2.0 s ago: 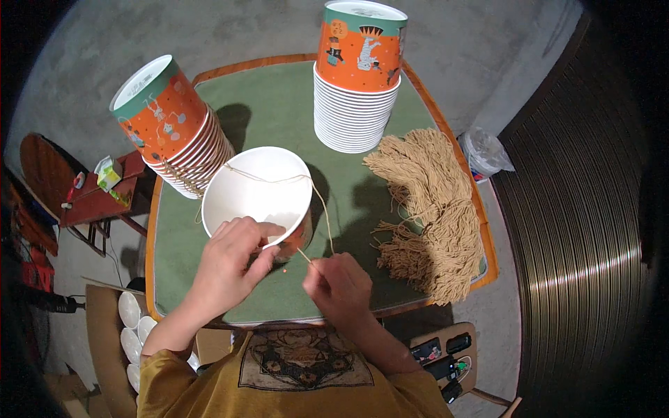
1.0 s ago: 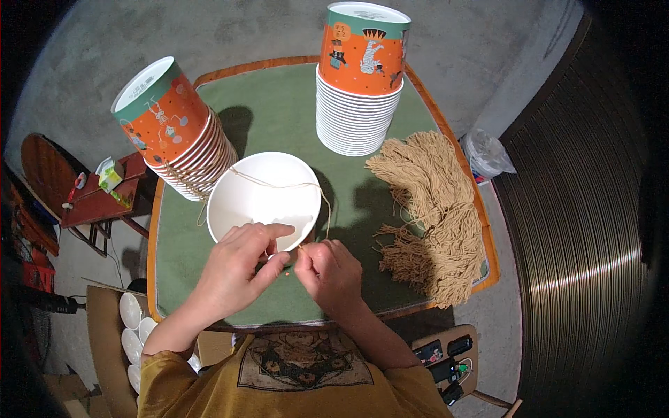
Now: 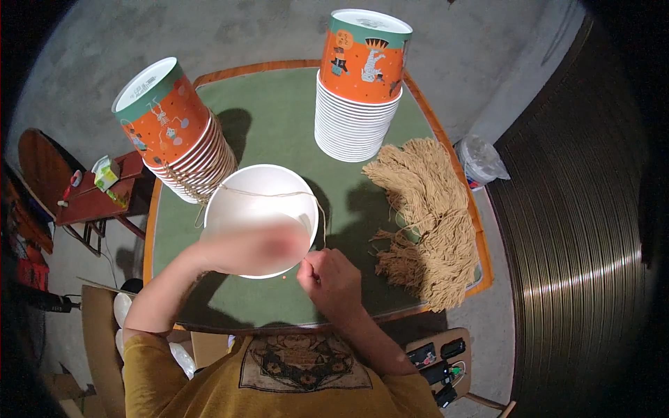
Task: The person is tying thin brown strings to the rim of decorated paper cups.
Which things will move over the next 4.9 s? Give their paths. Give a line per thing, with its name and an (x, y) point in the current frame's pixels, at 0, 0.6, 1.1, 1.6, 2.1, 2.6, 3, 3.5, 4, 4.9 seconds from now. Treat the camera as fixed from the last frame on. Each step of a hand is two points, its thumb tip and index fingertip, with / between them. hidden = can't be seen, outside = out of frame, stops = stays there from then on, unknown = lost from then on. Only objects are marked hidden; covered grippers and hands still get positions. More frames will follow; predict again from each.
thin brown string: (315, 199) (310, 194) (305, 230) (304, 205) (317, 224) (321, 222) (321, 220) (322, 239) (314, 234) (314, 236)
left hand: (295, 260)/(296, 252) (288, 245)/(289, 241) (307, 233)/(307, 234) (313, 238)/(317, 244) (311, 233)/(312, 240) (313, 231)/(315, 239) (314, 231)/(316, 239) (318, 237)/(318, 240) (304, 238)/(312, 230) (303, 249)/(321, 228)
right hand: (307, 261)/(311, 263) (308, 266)/(316, 260) (311, 240)/(309, 233) (320, 214)/(321, 205) (321, 248)/(325, 244) (324, 247)/(329, 241) (326, 247)/(330, 240) (306, 258)/(311, 252) (330, 246)/(329, 234) (316, 245)/(325, 239)

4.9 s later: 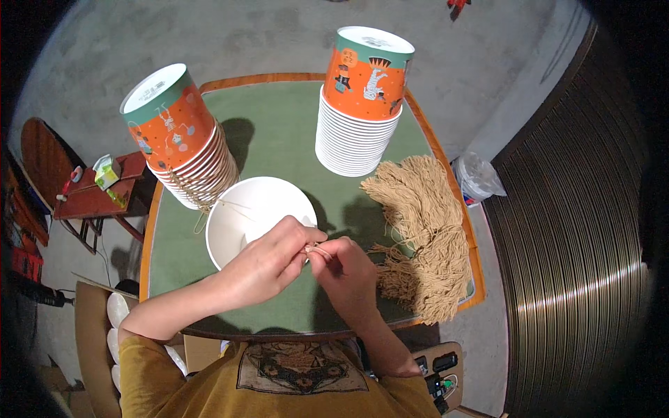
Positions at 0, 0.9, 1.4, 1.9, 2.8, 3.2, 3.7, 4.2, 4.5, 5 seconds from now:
thin brown string: (313, 248) (310, 253) (309, 255) (305, 256) (312, 253) (312, 253) (312, 256) (311, 257) (306, 260) (302, 260)
left hand: (301, 260)/(319, 240) (301, 260)/(311, 242) (298, 262)/(299, 252) (298, 258)/(298, 249) (306, 254)/(306, 230) (305, 259)/(306, 231) (309, 264)/(316, 241) (300, 255)/(304, 248) (297, 253)/(295, 249) (296, 248)/(291, 244)
right hand: (314, 256)/(323, 250) (310, 260)/(321, 254) (306, 264)/(316, 258) (306, 264)/(315, 259) (319, 267)/(323, 263) (320, 261)/(322, 259) (320, 257)/(322, 260) (320, 260)/(320, 262) (314, 268)/(315, 269) (300, 288)/(305, 287)

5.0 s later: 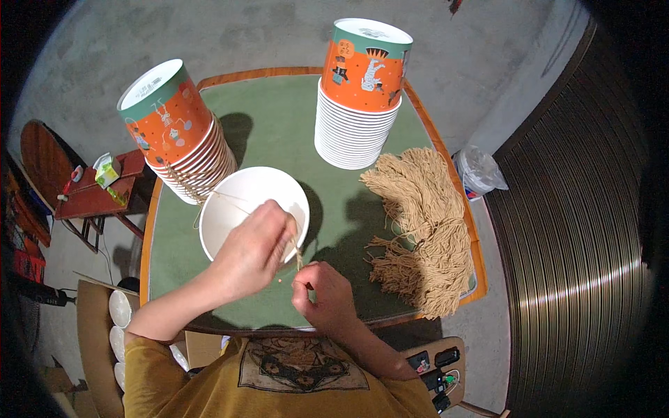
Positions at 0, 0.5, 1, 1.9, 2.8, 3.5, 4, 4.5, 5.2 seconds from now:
thin brown string: (299, 254) (305, 259) (305, 261) (309, 263) (306, 260) stops
left hand: (292, 242)/(288, 237) (292, 249)/(289, 248) (293, 256)/(291, 252) (297, 267)/(296, 259) (295, 266)/(296, 259) (294, 265)/(293, 257) stops
right hand: (298, 282)/(303, 281) (308, 271)/(314, 256) (303, 270)/(313, 265) (321, 264)/(322, 258) (313, 269)/(315, 263) (311, 268)/(317, 260) (308, 266)/(315, 261) (309, 267)/(315, 264) (309, 262)/(315, 260)

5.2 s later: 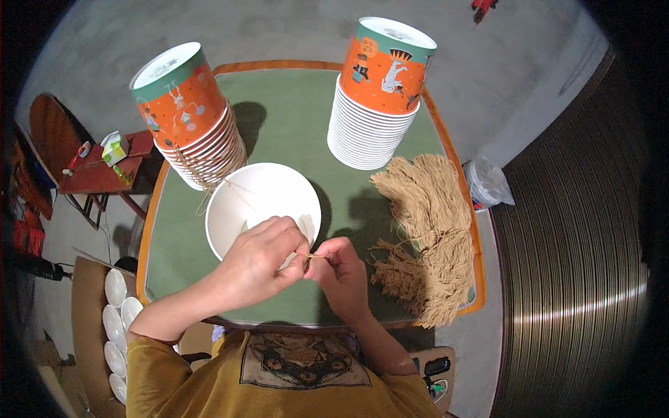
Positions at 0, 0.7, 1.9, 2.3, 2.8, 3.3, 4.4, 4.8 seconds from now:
orange and green paper cup with white inside: (263, 213) (263, 213) (261, 221) (322, 203) (293, 189) (314, 191) (300, 140) (168, 31)
thin brown string: (309, 256) (308, 261) (298, 257) (319, 256) (307, 240) (310, 239) hidden hidden
left hand: (299, 259)/(297, 251) (295, 261)/(293, 252) (280, 302)/(282, 288) (271, 266)/(281, 266) (271, 246)/(280, 247) (265, 220)/(276, 226) (208, 259)/(188, 151) (124, 90)/(78, 35)
right hand: (313, 259)/(319, 258) (316, 263)/(319, 262) (302, 293)/(308, 288) (286, 285)/(288, 277) (280, 281)/(284, 279) (277, 279)/(274, 272) (369, 119)/(354, 125) (242, 19)/(237, 22)

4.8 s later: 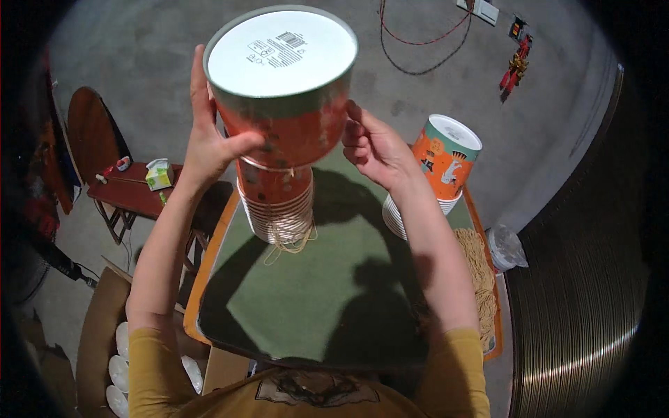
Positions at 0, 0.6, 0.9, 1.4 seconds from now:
orange and green paper cup with white inside: (280, 92) (260, 115) (271, 141) (272, 151)
thin brown string: hidden (284, 169) (291, 191) (287, 210)
left hand: (267, 146)/(198, 54) (231, 122)/(212, 96) (240, 147)/(231, 114) (244, 163)/(230, 127)
right hand: (353, 107)/(346, 108) (312, 140)/(304, 134) (313, 169)/(306, 166) (323, 184)/(320, 175)

